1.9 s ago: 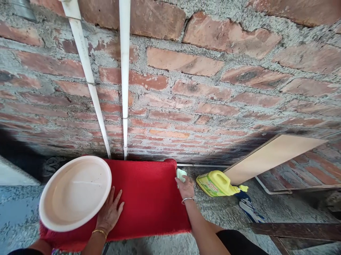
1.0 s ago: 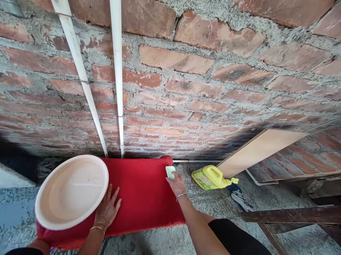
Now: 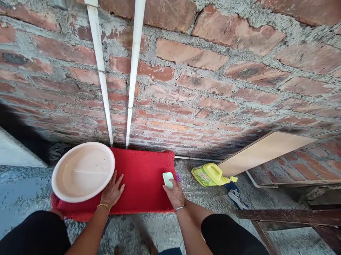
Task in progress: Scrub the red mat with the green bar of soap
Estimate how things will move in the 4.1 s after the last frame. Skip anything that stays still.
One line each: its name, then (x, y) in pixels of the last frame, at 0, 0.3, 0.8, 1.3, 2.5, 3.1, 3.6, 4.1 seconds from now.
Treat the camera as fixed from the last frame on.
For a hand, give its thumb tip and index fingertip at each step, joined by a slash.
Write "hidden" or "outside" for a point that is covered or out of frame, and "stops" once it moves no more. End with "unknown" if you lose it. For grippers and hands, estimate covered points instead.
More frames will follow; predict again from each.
pale green bar of soap: (168, 180) (181, 186) (179, 196) hidden (120, 187) (120, 190) (116, 174) (141, 181)
left hand: (122, 184)/(122, 174) (122, 184)/(121, 174) (122, 184)/(121, 174) (122, 184)/(121, 174) (104, 193)/(112, 180) (101, 198)/(109, 187) (102, 196)/(110, 188) (108, 192)/(112, 183)
right hand: (167, 184)/(170, 180) (175, 189)/(180, 187) (173, 202)/(178, 200) unknown

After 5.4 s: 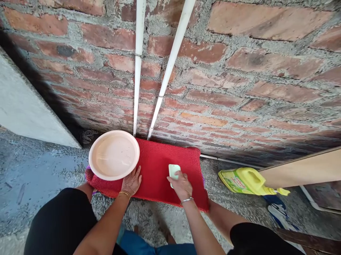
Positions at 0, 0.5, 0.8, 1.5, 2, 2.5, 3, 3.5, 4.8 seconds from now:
pale green bar of soap: (174, 173) (150, 157) (183, 167) (141, 150) (148, 151) (154, 151) (181, 154) (182, 154) hidden
right hand: (170, 176)/(174, 174) (147, 164)/(150, 159) (179, 170)/(182, 167) (139, 157)/(141, 153) unknown

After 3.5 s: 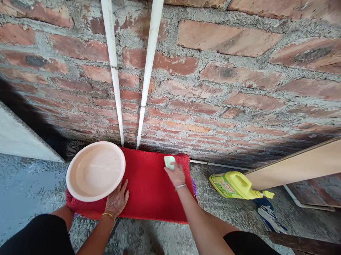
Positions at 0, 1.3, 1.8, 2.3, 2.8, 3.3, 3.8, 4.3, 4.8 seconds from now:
pale green bar of soap: (169, 163) hidden (200, 196) (202, 199) (133, 206) (155, 206) (185, 212) (120, 196) (129, 187)
left hand: (126, 190)/(126, 180) (125, 190)/(126, 180) (126, 190)/(126, 180) (126, 190)/(126, 180) (125, 190)/(126, 180) (125, 190)/(126, 179) (124, 190)/(126, 180) (106, 200)/(111, 191) (106, 198)/(107, 194)

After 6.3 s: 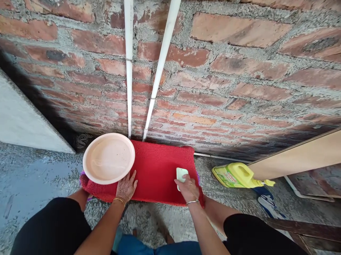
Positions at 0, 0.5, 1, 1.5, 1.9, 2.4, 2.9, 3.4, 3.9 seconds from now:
pale green bar of soap: (182, 176) (178, 175) (163, 175) (155, 166) (144, 160) (186, 168) (138, 151) (189, 160) (134, 142)
right hand: (175, 179)/(180, 177) (174, 181)/(178, 177) (162, 184)/(164, 178) (153, 173)/(155, 168) (144, 168)/(145, 162) (180, 170)/(185, 169) (136, 158)/(138, 154) (183, 161)/(187, 161) (133, 149)/(134, 146)

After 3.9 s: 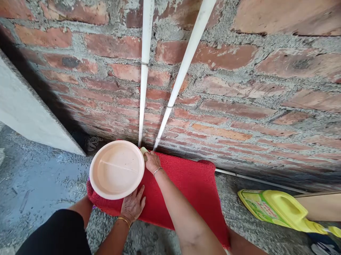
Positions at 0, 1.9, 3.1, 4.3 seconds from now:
pale green bar of soap: (144, 152) (175, 165) (208, 181) (189, 179)
right hand: (143, 160)/(143, 156) (173, 170)/(176, 167) (194, 182)/(200, 180) (184, 183)/(188, 181)

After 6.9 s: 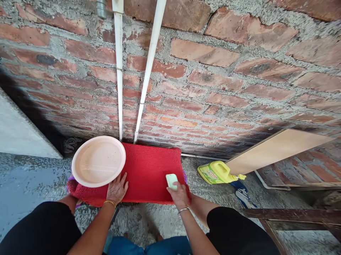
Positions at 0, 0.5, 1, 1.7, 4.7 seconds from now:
pale green bar of soap: (172, 181) (166, 187) (181, 189) (152, 185) hidden
left hand: (126, 181)/(126, 172) (125, 181)/(125, 173) (126, 181)/(126, 172) (120, 183)/(124, 175) (109, 193)/(102, 184)
right hand: (172, 184)/(174, 183) (164, 192)/(167, 190) (173, 193)/(177, 192) (149, 193)/(152, 189) unknown

